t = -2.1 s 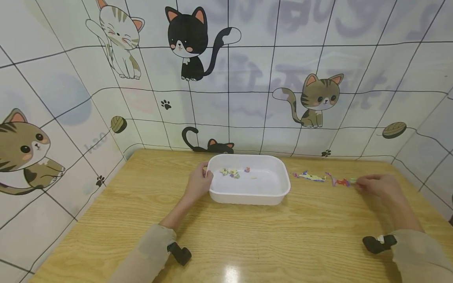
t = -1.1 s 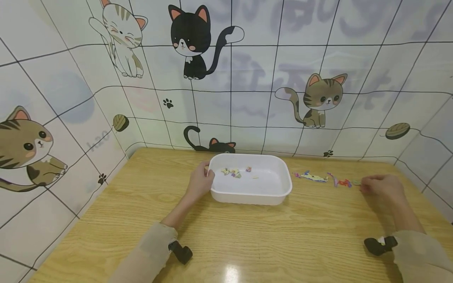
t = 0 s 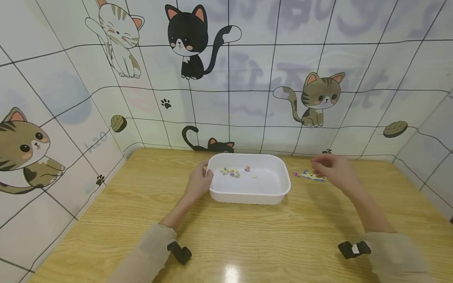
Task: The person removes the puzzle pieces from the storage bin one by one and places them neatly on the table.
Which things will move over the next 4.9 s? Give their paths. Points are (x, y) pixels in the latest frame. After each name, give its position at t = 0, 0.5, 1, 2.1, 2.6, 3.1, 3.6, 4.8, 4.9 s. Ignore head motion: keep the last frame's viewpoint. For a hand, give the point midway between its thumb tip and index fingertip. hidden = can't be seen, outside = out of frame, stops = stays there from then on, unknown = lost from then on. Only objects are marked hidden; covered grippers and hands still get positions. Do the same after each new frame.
tiny pale yellow puzzle piece: (254, 177) (254, 177) (254, 177) (254, 177) (253, 179) (252, 177) (253, 174) (295, 164) (298, 167)
right hand: (314, 163) (284, 165) (265, 169) (258, 179) (258, 179) (256, 176) (257, 173) (300, 165) (303, 167)

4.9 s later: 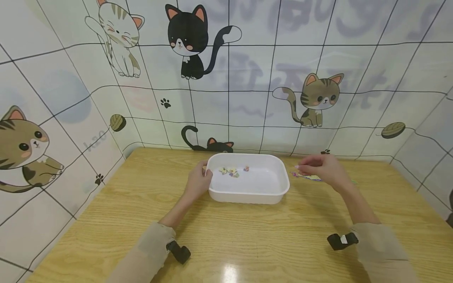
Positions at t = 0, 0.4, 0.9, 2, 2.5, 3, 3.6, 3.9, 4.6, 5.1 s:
tiny pale yellow puzzle piece: (297, 167) (299, 178) (295, 183) stops
small pink-purple puzzle piece: (246, 168) (246, 168) (246, 168) (246, 168) (246, 168) (246, 168) (246, 168) (247, 170) (244, 177) (242, 172)
right hand: (302, 167) (303, 178) (300, 184) (296, 167) (280, 164) (259, 166) (252, 168) (251, 172) (250, 177) (248, 171)

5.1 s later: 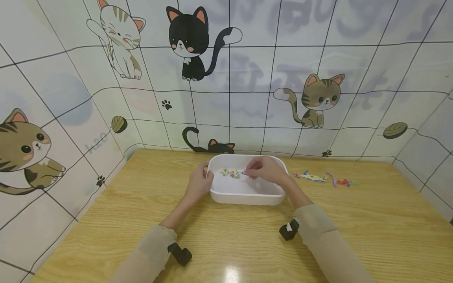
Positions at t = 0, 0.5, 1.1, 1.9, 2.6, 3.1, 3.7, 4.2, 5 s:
small pink-purple puzzle piece: (243, 173) (254, 167) (282, 164) (304, 183) stops
right hand: (250, 172) (260, 167) (289, 164) (309, 183) (311, 184) (302, 169) (272, 165) (248, 166) (242, 175)

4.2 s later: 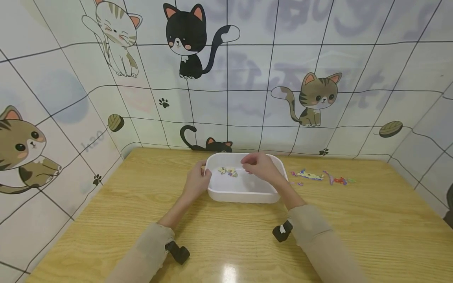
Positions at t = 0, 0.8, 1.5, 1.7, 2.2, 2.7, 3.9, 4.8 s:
purple and green puzzle piece: (233, 174) (233, 174) (232, 175) (231, 176) (232, 166) (245, 162) (306, 173) (311, 185)
right hand: (246, 164) (239, 173) (238, 175) (237, 175) (238, 167) (252, 161) (313, 174) (320, 185)

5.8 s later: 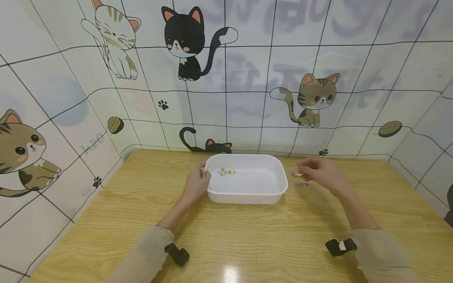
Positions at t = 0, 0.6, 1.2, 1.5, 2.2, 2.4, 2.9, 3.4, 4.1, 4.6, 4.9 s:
long yellow patterned puzzle piece: (230, 171) (230, 171) (230, 171) (230, 171) (230, 171) (228, 173) (228, 173) (231, 168) (248, 163) (267, 163) (282, 165)
right hand: (301, 167) (266, 165) (245, 166) (238, 164) (236, 169) (234, 173) (234, 175) (237, 169) (256, 164) (275, 165) (289, 167)

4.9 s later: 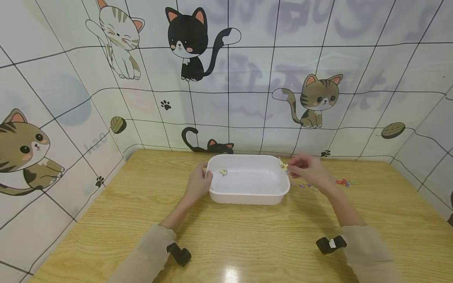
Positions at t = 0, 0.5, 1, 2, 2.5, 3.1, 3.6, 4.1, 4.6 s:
long yellow patterned puzzle piece: (284, 166) (315, 173) (327, 186) (326, 191) stops
right hand: (291, 167) (322, 176) (336, 187) (336, 189) (324, 179) (294, 173) (264, 173) (242, 171) (230, 169)

